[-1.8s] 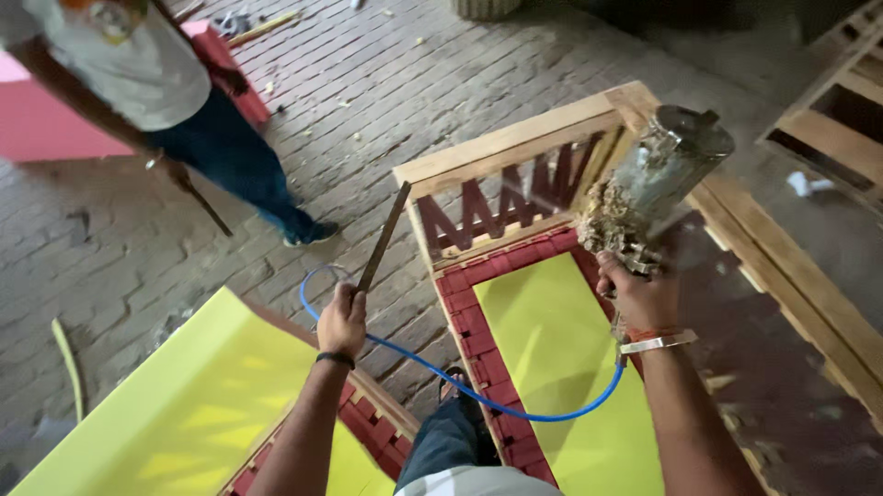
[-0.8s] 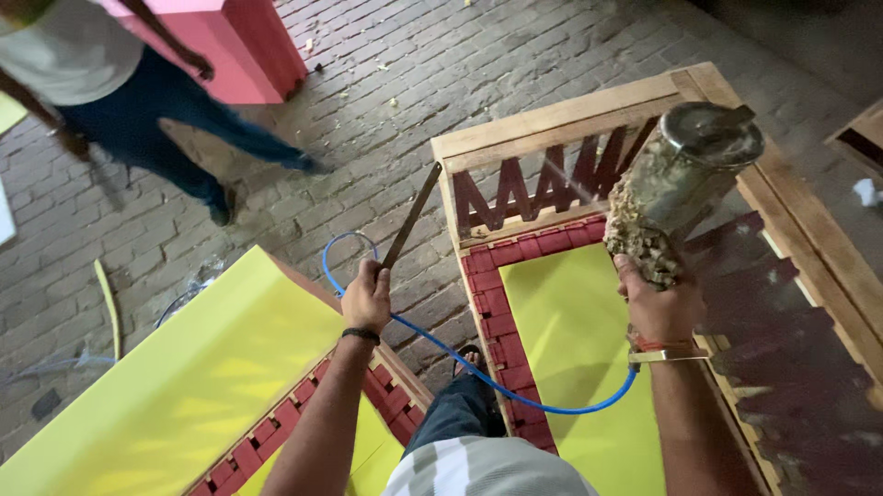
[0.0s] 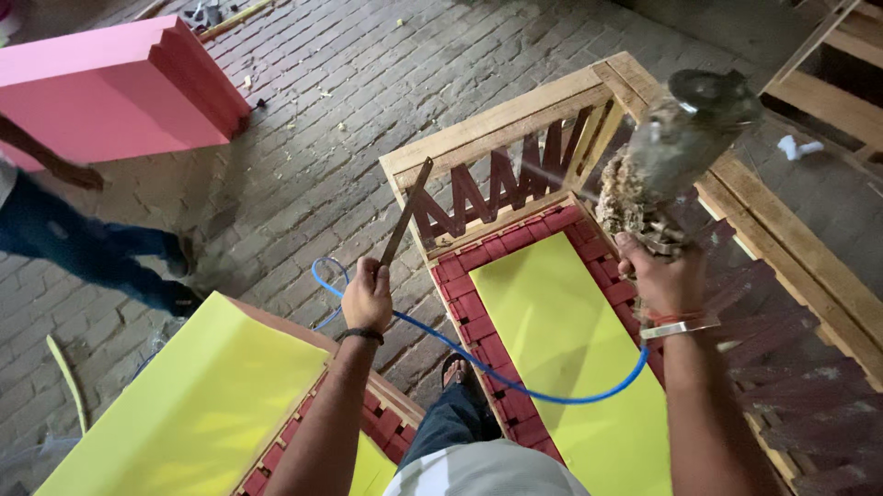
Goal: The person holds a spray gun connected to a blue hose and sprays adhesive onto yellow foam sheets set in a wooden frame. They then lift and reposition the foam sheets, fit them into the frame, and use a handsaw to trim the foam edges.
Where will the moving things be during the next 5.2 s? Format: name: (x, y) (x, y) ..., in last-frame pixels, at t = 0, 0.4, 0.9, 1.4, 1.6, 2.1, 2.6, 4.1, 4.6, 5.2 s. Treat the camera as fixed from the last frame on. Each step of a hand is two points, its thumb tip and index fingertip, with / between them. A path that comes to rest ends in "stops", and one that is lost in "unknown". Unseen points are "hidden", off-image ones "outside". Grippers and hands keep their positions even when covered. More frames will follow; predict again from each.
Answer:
glue-crusted metal spray gun: (668, 168) (715, 152) (724, 210) (697, 245) (703, 250) (673, 258) (684, 256) (612, 264) (590, 265) (596, 263)
blue air hose: (486, 369) (490, 340) (496, 370) (495, 389) (488, 388) (481, 391) (484, 392) (470, 406) (466, 407) (460, 408)
hacksaw blade: (406, 215) (412, 206) (425, 216) (431, 236) (423, 242) (428, 248) (431, 240) (419, 243) (412, 248) (407, 245)
left hand: (383, 265)/(376, 268) (389, 257)/(380, 258) (400, 268)/(393, 270) (406, 277)/(399, 277) (399, 281)/(392, 282) (400, 286)/(394, 286) (401, 282)/(395, 283) (390, 287)/(384, 289) (386, 292)/(380, 293) (381, 289)/(373, 291)
right hand: (624, 234)/(630, 219) (662, 221)/(688, 211) (669, 270)/(688, 264) (654, 296)/(671, 297) (647, 298)/(661, 294) (625, 310)/(639, 321) (632, 308)/(652, 312) (589, 319)/(596, 323) (572, 321)/(585, 317) (568, 319)/(575, 311)

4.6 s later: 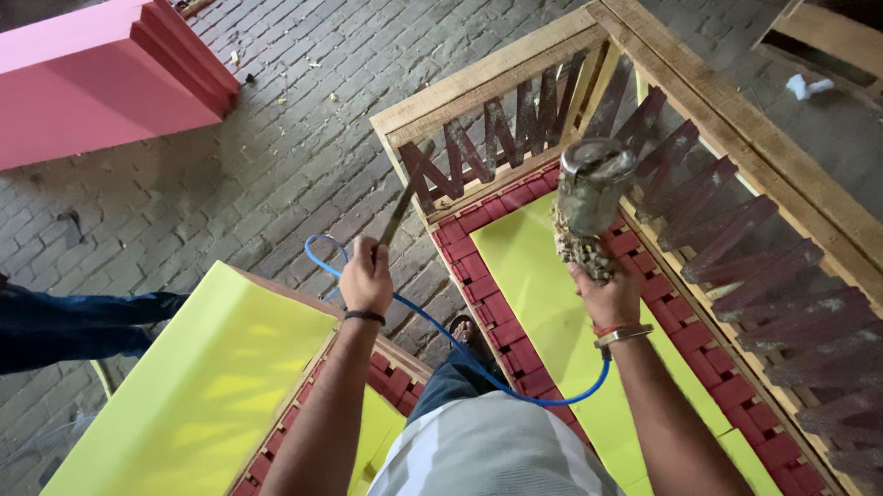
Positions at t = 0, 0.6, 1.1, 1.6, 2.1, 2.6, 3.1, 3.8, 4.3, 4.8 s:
glue-crusted metal spray gun: (588, 207) (592, 203) (560, 216) (548, 212) (540, 219) (527, 224) (513, 195) (541, 224) (532, 202) (581, 116)
blue air hose: (466, 354) (460, 355) (451, 353) (445, 354) (440, 357) (441, 359) (424, 366) (436, 371) (440, 373) (437, 311)
hacksaw blade: (404, 200) (399, 197) (391, 196) (383, 198) (376, 208) (376, 213) (332, 216) (360, 227) (371, 220) (329, 187)
left hand: (381, 246)/(375, 247) (375, 243)/(367, 246) (370, 244)/(364, 247) (362, 249)/(356, 251) (357, 256)/(350, 259) (357, 262)/(350, 264) (318, 271)/(313, 275) (344, 277)/(338, 280) (350, 269)/(345, 273) (317, 240)/(316, 245)
right hand: (571, 265)/(584, 261) (566, 262)/(573, 254) (546, 276)/(562, 254) (535, 270)/(543, 262) (525, 275)/(534, 259) (525, 283)/(531, 263) (498, 259)/(513, 228) (532, 277)/(543, 265) (519, 270)/(530, 245) (552, 179)/(567, 187)

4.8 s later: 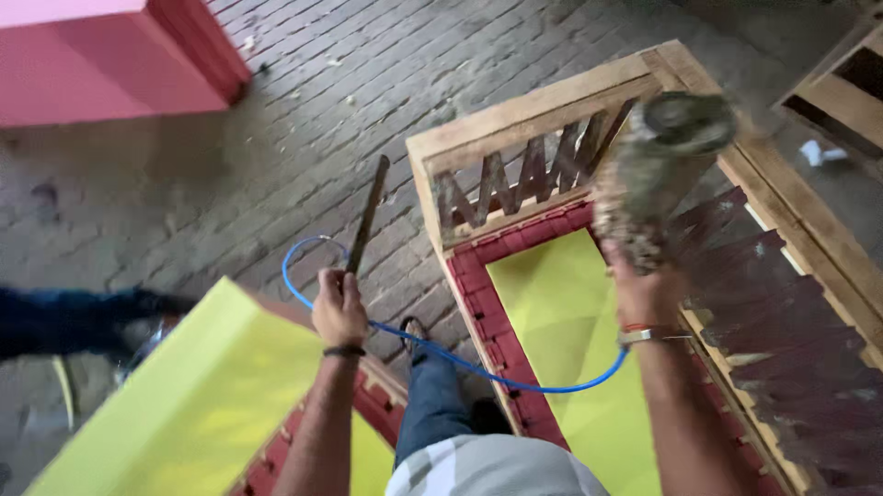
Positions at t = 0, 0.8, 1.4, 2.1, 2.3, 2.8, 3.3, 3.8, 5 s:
glue-crusted metal spray gun: (653, 182) (468, 58) (83, 7) outside outside outside outside outside outside
blue air hose: (476, 369) (395, 295) (272, 273) (141, 181) (83, 166) outside outside outside outside
hacksaw blade: (367, 218) (250, 124) (23, 227) outside outside outside outside outside outside
left hand: (348, 274)/(345, 278) (237, 177)/(235, 182) (59, 284)/(60, 287) outside outside outside outside outside outside
right hand: (613, 242)/(625, 251) (488, 130)/(493, 121) (185, 92)/(181, 73) (12, 8)/outside outside outside outside outside outside

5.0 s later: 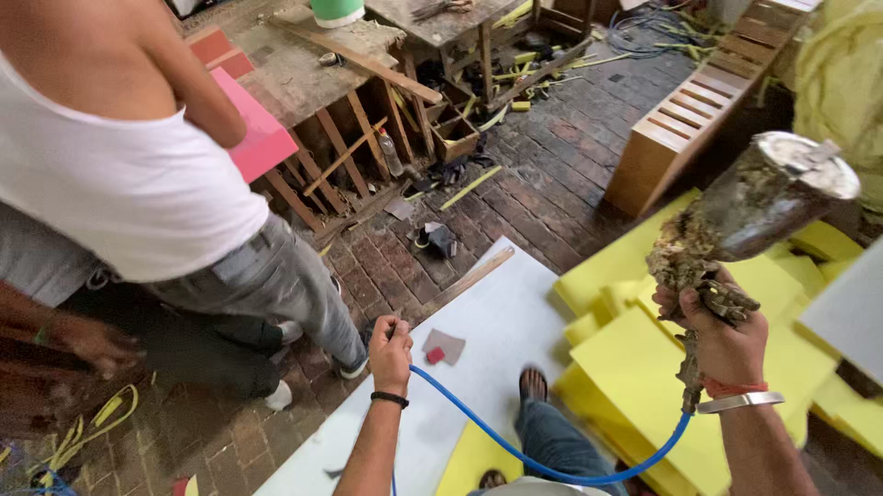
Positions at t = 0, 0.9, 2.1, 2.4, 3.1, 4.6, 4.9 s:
glue-crusted metal spray gun: (738, 227) outside (356, 8) (353, 3) hidden hidden hidden
blue air hose: (504, 444) (478, 108) (409, 99) (414, 309) stops
hacksaw blade: (458, 287) (423, 52) (339, 73) (344, 86) (467, 190) (485, 212) (463, 231)
left hand: (402, 323)/(402, 330) (385, 93)/(389, 96) (376, 88)/(374, 91) (391, 88)/(381, 96) (488, 135)/(482, 139) (511, 219)/(512, 217) (536, 184)/(537, 193)
right hand: (685, 289)/(685, 268) (523, 2)/outside (374, 54)/(375, 38) (386, 84)/(378, 80) (483, 146)/(480, 152) (459, 186)/(461, 195) (453, 193)/(452, 208)

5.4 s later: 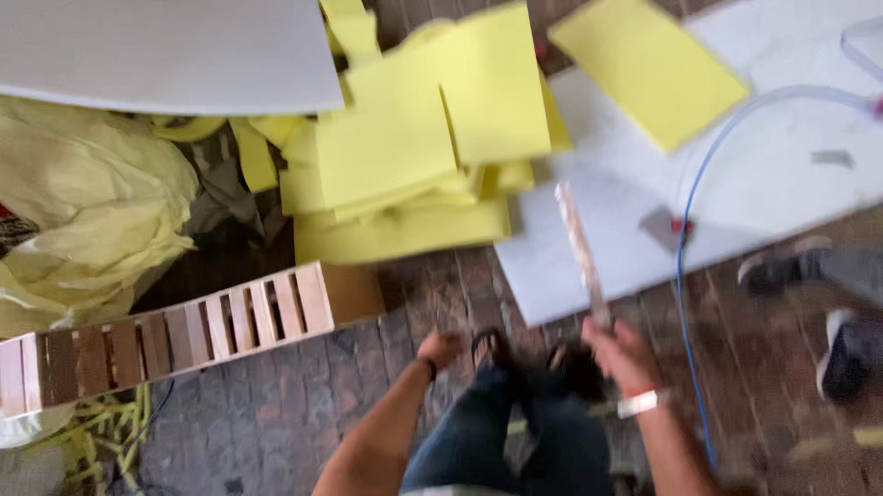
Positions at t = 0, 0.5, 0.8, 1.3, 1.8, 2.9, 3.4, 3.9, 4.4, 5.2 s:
hacksaw blade: (581, 254) (549, 275) (540, 282) (578, 235) (571, 172) (536, 166) (556, 144) (555, 122) (528, 104) hidden
large yellow foam sheet: (476, 83) (476, 83) (476, 83) (476, 83) (476, 83) (476, 83) (476, 83) (476, 83) (476, 83) (508, 12)
small dark scrap: hidden hidden hidden hidden hidden hidden (438, 239) (480, 212) (493, 186) hidden
left hand: (467, 338)/(467, 331) (428, 311)/(429, 320) (445, 313)/(442, 315) (440, 292)/(435, 287) (468, 300)/(464, 297) (433, 251)/(437, 258) (440, 232)/(440, 227) (454, 223)/(450, 212) (453, 269)/(454, 270) (405, 165)/(428, 155)
right hand: (587, 327)/(586, 326) (561, 346)/(563, 349) (558, 352)/(560, 357) (579, 311)/(577, 307) (573, 228)/(571, 236) (544, 214)/(555, 226) (556, 195)/(551, 211) (565, 156)/(561, 161) (537, 130)/(531, 140) (594, 3)/outside

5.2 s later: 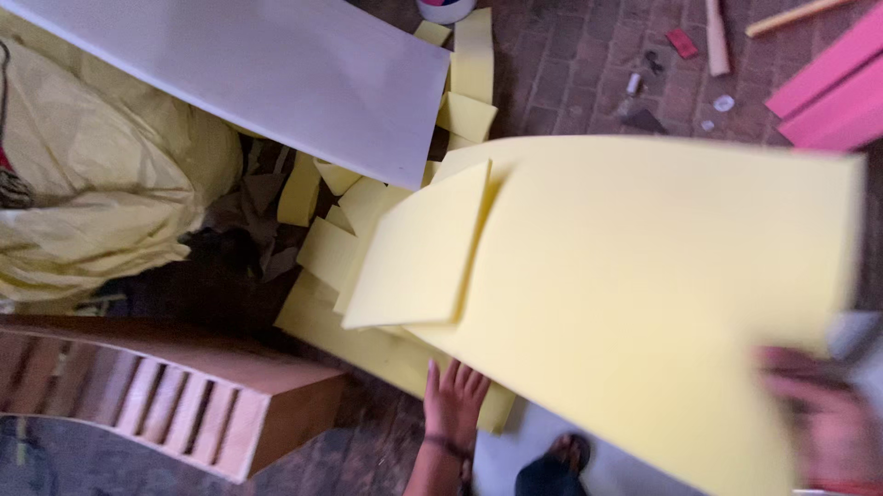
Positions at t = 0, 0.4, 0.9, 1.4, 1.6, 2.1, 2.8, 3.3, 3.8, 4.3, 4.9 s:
large yellow foam sheet: (642, 282) outside outside outside outside outside outside outside outside outside outside
left hand: (432, 363)/(465, 353) (581, 395)/(578, 383) outside outside outside outside outside outside outside outside outside
right hand: (758, 372)/(753, 345) outside outside outside outside outside outside outside outside outside outside

